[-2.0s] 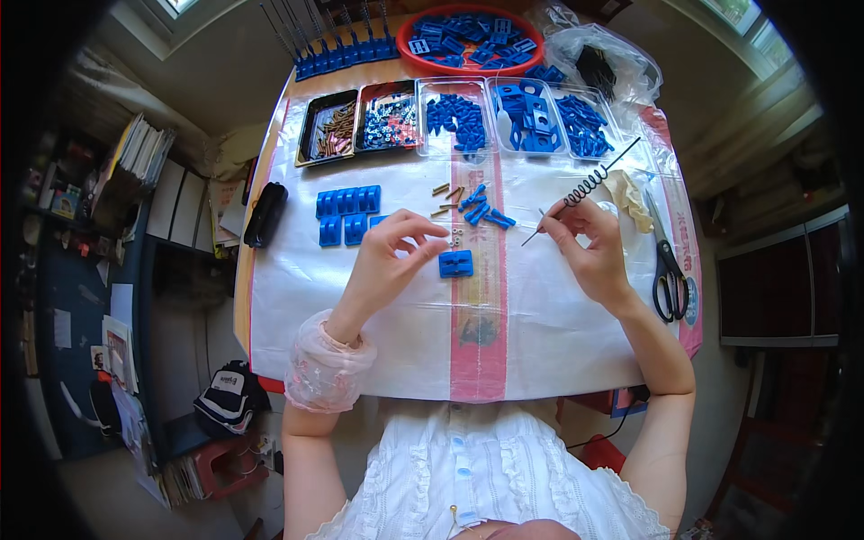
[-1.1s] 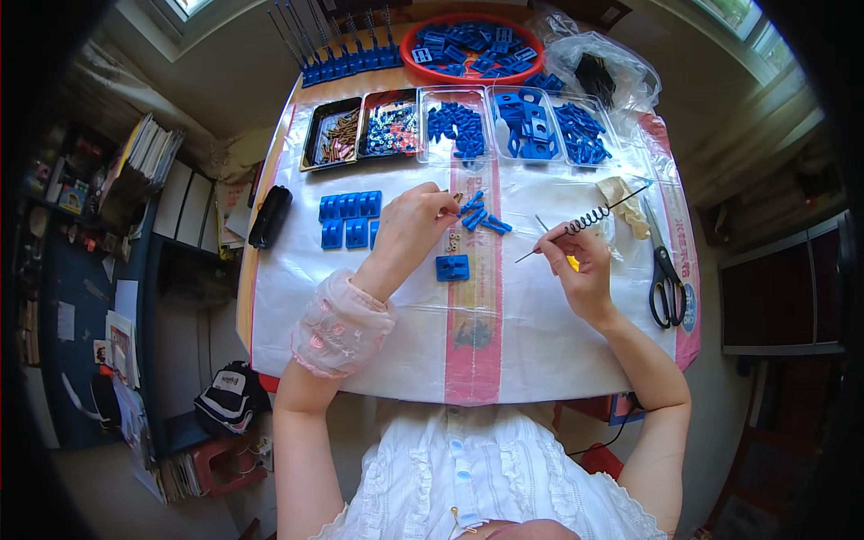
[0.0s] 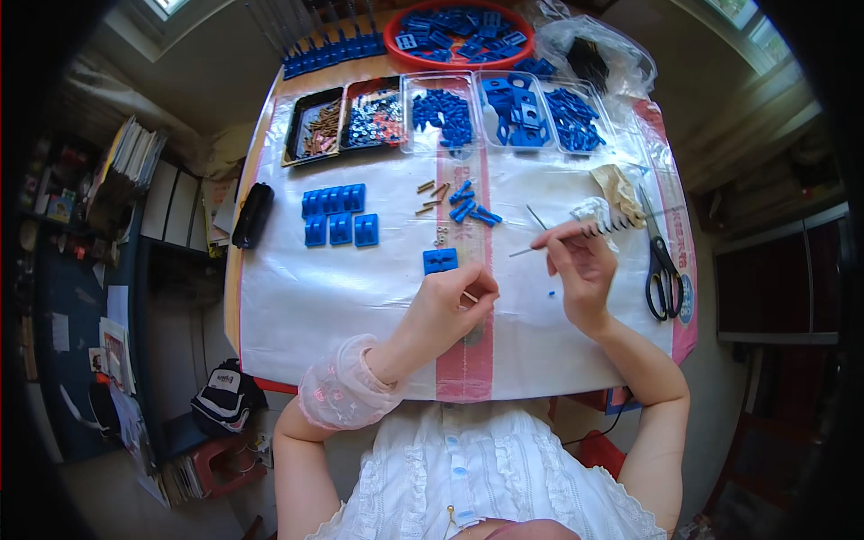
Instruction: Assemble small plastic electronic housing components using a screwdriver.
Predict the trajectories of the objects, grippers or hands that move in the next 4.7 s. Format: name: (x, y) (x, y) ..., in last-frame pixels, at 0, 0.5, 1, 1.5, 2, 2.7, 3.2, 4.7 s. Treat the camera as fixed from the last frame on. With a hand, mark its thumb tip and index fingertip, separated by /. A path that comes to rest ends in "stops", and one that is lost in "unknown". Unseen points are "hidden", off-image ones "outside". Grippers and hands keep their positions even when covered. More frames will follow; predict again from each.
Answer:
black coiled antenna wire: (603, 228) (612, 213) (607, 209) (646, 156) hidden hidden hidden hidden
left hand: (494, 298)/(491, 292) (525, 324)/(534, 314) (509, 316)/(516, 307) (488, 287)/(497, 282) (454, 215)/(459, 208) (437, 205)/(443, 199) (419, 219)/(425, 208) (357, 228)/(350, 212)
right hand: (551, 240)/(553, 240) (565, 223)/(565, 224) (562, 222)/(562, 223) (631, 185)/(631, 191) (635, 100)/(634, 95) (618, 81)/(623, 73) (544, 100)/(538, 94) (567, 256)/(581, 256)

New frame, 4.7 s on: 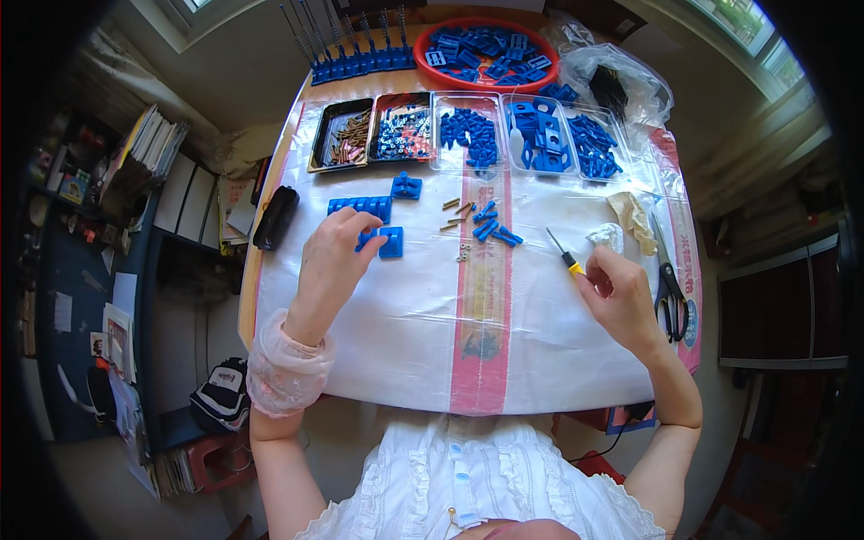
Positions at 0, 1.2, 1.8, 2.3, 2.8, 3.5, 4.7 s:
blue plastic slotted base: (389, 243) (428, 278) (466, 278) (466, 277) (467, 281) (461, 278) (468, 288)
small blue plastic stem: (504, 239) (504, 239) (501, 241) (481, 255) (458, 271) (456, 270) hidden
left hand: (381, 239)/(375, 223) (426, 293)/(430, 264) (464, 289)/(467, 254) (465, 292)/(460, 264) (467, 291)/(464, 267) (468, 290)/(463, 269) (465, 295)/(464, 277)
right hand: (581, 278)/(595, 278) (508, 249)/(515, 242) (510, 249)/(515, 241) (490, 268)/(485, 257) (474, 274)/(470, 263) (475, 280)/(466, 269) (484, 283)/(466, 276)

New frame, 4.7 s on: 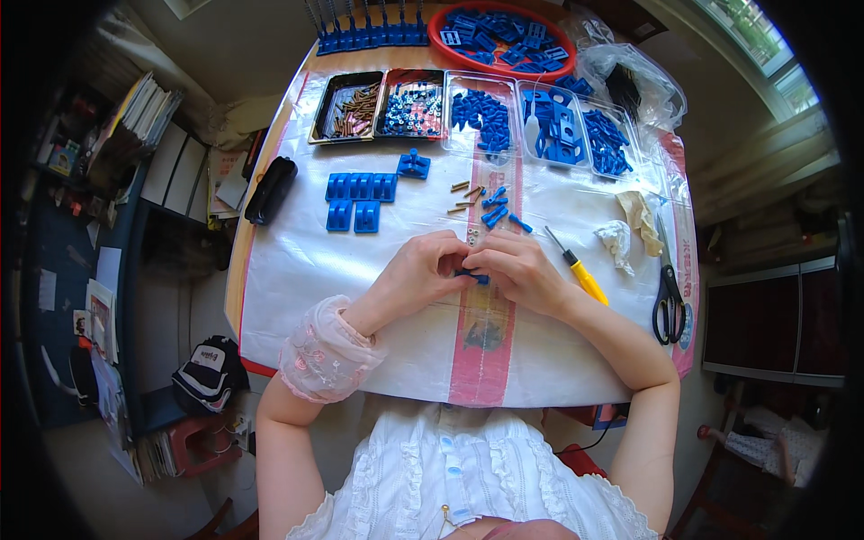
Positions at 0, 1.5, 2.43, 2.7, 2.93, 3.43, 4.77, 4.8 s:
blue plastic slotted base: (474, 275) (475, 252) (471, 247) stops
small blue plastic stem: hidden (474, 241) (490, 245) (488, 255) (490, 257) (490, 260) (491, 251) (491, 250)
left hand: (469, 282)/(469, 264) (475, 270)/(475, 232) (466, 247)/(484, 238) (467, 247)/(485, 244) (468, 251)/(487, 249) (465, 240)/(485, 240) (468, 248)/(484, 244) (468, 248)/(483, 243)
right hand: (490, 271)/(474, 263) (489, 242)/(488, 227) (485, 251)/(485, 239) (484, 256)/(486, 247) (485, 259)/(487, 250) (488, 264)/(493, 256) (488, 254)/(488, 243) (488, 254)/(488, 242)

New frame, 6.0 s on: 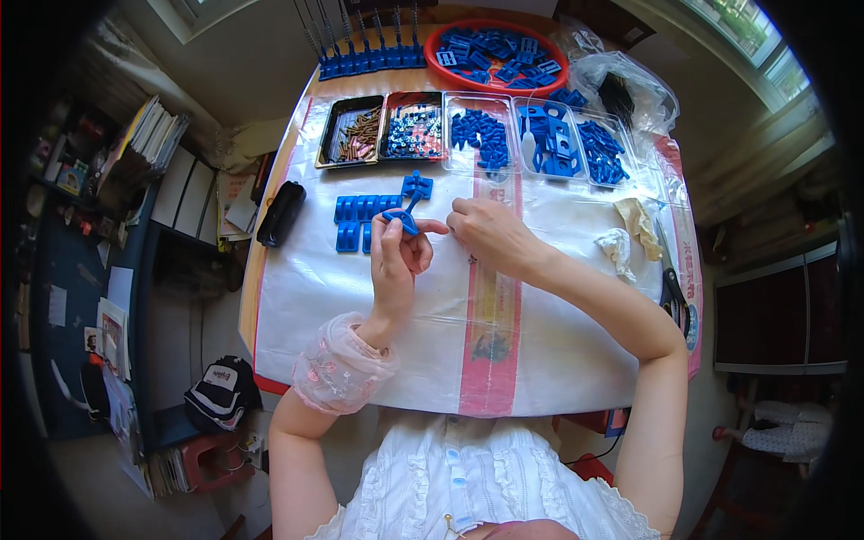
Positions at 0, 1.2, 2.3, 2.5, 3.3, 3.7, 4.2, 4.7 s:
blue plastic slotted base: (401, 221) (483, 263) (487, 264) (489, 261) (496, 270) (488, 269) (490, 290) (488, 292)
small blue plastic stem: (410, 205) (503, 258) (492, 247) (492, 243) (479, 261) (469, 258) (476, 271) (472, 277)
brass screw: hidden (492, 283) (507, 270) (506, 265) (508, 270) (504, 273) (502, 280) (498, 287)
left hand: (390, 216)/(404, 222) (486, 277)/(489, 256) (474, 263)/(476, 250) (469, 253)/(477, 238) (490, 287)/(494, 257) (476, 278)/(481, 255) (473, 291)/(486, 270) (471, 298)/(481, 275)
right hand: (467, 234)/(462, 229) (499, 291)/(506, 279) (515, 277)/(518, 274) (518, 275)/(519, 269) (514, 281)/(517, 272) (517, 285)/(520, 275) (519, 294)/(523, 286) (514, 302)/(520, 296)

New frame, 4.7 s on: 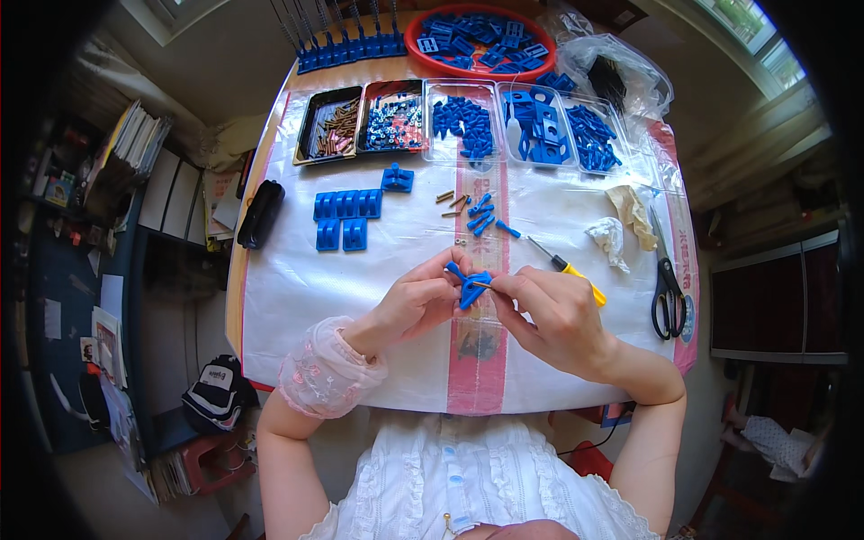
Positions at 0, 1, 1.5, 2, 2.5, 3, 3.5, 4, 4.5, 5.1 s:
blue plastic slotted base: (474, 289) (479, 289) (481, 278) (481, 278) (477, 273) (478, 270) (482, 300) (492, 285) (480, 297) (483, 301)
small blue plastic stem: (456, 273) (463, 277) (464, 266) (463, 266) (466, 258) (469, 261) (488, 290) (508, 281) (499, 298) (495, 299)
small metal nut: hidden hidden hidden hidden hidden hidden hidden (459, 253) (456, 251) (484, 283)
left hand: (455, 295)/(466, 271) (465, 289)/(471, 275) (468, 281)/(475, 266) (471, 279)/(472, 266) (464, 271)/(473, 260) (467, 273)/(470, 259) (476, 295)/(480, 247) (450, 254)/(445, 249) (453, 256)/(450, 251) (477, 287)/(482, 282)

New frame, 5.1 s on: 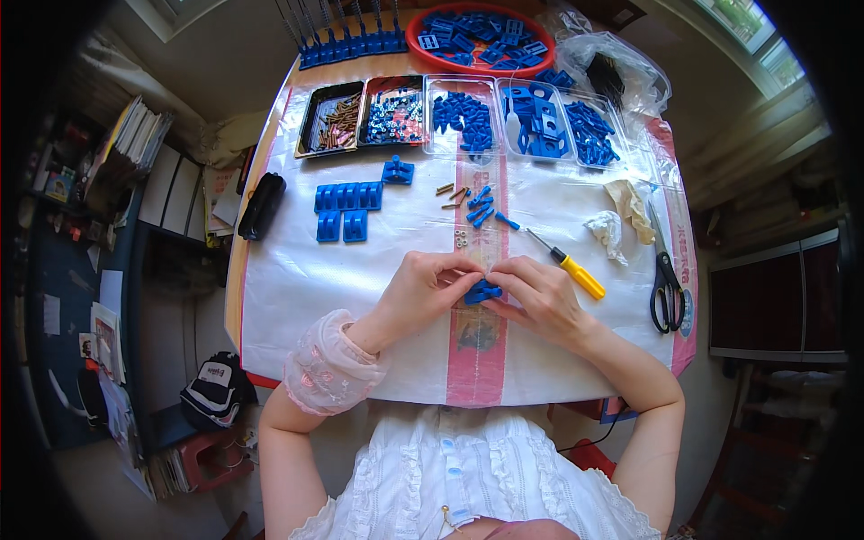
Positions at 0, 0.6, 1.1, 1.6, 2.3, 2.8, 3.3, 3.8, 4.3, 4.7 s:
blue plastic slotted base: (482, 292) (485, 288) (486, 284) (474, 244) (466, 235) (465, 234) (461, 233) (459, 231) (453, 229) (452, 226)
small blue plastic stem: (494, 290) (500, 285) (498, 282) (465, 229) (454, 222) hidden hidden hidden hidden hidden
yellow-handled screwdriver: (568, 265) (568, 265) (568, 265) (558, 256) (534, 269) (522, 279) (519, 280) (512, 281) (508, 277) (511, 273)
left hand: (476, 278)/(481, 273) (481, 302)/(489, 277) (481, 300)/(488, 273) (464, 257)/(466, 237) (457, 246)/(454, 227) (464, 250)/(457, 227) (463, 251)/(454, 226) (464, 248)/(452, 229) (458, 246)/(448, 227) (454, 243)/(447, 223)
right hand: (491, 302)/(494, 276) (500, 301)/(503, 276) (500, 297)/(501, 273) (543, 259)/(554, 239) (530, 277)/(536, 260) (517, 287)/(519, 271) stops

